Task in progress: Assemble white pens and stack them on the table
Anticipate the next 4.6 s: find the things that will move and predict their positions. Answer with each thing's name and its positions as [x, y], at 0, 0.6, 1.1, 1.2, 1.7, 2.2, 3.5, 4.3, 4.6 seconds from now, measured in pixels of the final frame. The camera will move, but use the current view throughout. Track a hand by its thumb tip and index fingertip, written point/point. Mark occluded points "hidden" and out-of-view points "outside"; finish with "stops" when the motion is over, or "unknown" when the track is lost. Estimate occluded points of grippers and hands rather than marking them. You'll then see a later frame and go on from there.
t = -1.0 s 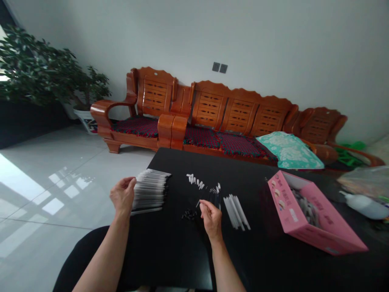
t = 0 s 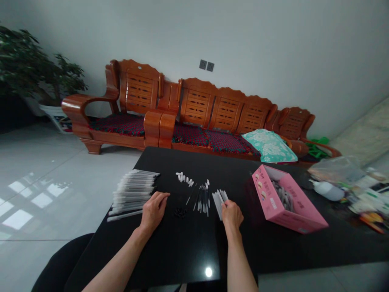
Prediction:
white pen: hidden [211, 194] [215, 195] [215, 194] [218, 194] [211, 195] [207, 197] [202, 197] [202, 197]
thin ink refill: [190, 197] [189, 192] [188, 187] [189, 187] [191, 196] [193, 198] hidden hidden hidden
left hand: [166, 198]/[170, 196] [189, 198]/[187, 198] [180, 194]/[182, 194] [180, 196]/[183, 193] [180, 199]/[184, 199] [182, 200]/[187, 200] [188, 213]/[190, 211] [189, 199]/[188, 197] [190, 199]/[188, 197]
right hand: [224, 204]/[223, 206] [209, 196]/[208, 197] [213, 195]/[212, 197] [213, 195]/[213, 196] [215, 195]/[215, 194] [209, 195]/[211, 195] [206, 199]/[208, 197] [200, 199]/[202, 197] [201, 198]/[202, 197]

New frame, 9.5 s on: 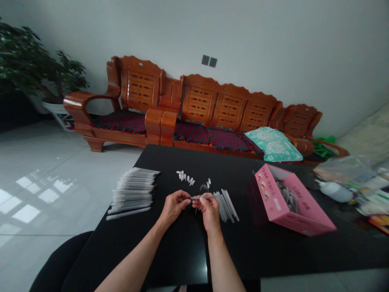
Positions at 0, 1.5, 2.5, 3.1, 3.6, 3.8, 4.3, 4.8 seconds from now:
white pen: [201, 196] [206, 199] [191, 202] [189, 204] [189, 204] [189, 204] [196, 199] [197, 199]
left hand: [191, 199]/[190, 198] [177, 195]/[178, 194] [176, 190]/[178, 189] [177, 189]/[178, 192] [178, 190]/[178, 192] [179, 190]/[179, 193] [181, 199]/[182, 200] [178, 176]/[183, 171]
right hand: [201, 197]/[204, 196] [204, 197]/[203, 197] [188, 204]/[186, 197] [186, 207]/[186, 199] [186, 206]/[184, 198] [186, 206]/[184, 199] [194, 201]/[193, 193] [196, 200]/[194, 193]

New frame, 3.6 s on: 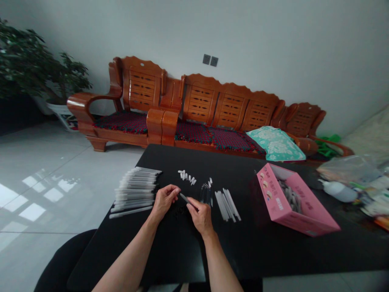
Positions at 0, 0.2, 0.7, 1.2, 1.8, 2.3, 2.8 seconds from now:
white pen: [190, 203] [190, 203] [198, 198] [199, 198] [196, 198] [190, 200] [190, 201]
left hand: [180, 189]/[180, 191] [181, 189]/[181, 192] [183, 198]/[183, 199] [180, 175]/[185, 170] [181, 187]/[181, 184] [180, 189]/[183, 186] [182, 189]/[185, 188]
right hand: [188, 205]/[186, 197] [188, 205]/[185, 198] [196, 200]/[194, 192] [198, 199]/[196, 192] [196, 201]/[193, 193] [192, 203]/[188, 196] [191, 203]/[188, 196]

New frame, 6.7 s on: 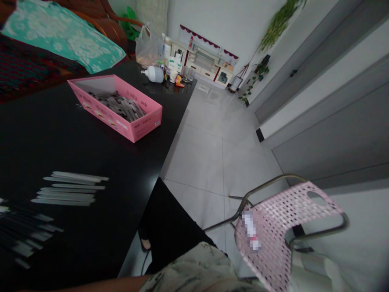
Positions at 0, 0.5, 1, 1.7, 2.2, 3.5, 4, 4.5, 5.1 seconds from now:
white pen: hidden hidden hidden hidden outside outside [7, 211] [5, 213] outside

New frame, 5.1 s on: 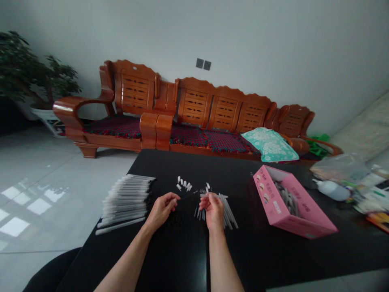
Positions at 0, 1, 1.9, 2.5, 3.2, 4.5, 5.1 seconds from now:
white pen: [214, 196] [202, 198] stops
translucent pen tip: [172, 200] [172, 200] [172, 201] [182, 200] [185, 201] [191, 198] [189, 198]
left hand: [178, 200]/[180, 200] [185, 200]/[190, 191] [172, 201]/[175, 200] [183, 201]/[184, 200] [183, 201]/[184, 200] [187, 213]/[188, 212] [182, 199]/[182, 198]
right hand: [211, 194]/[208, 195] [194, 199]/[192, 199] [199, 198]/[196, 197] stops

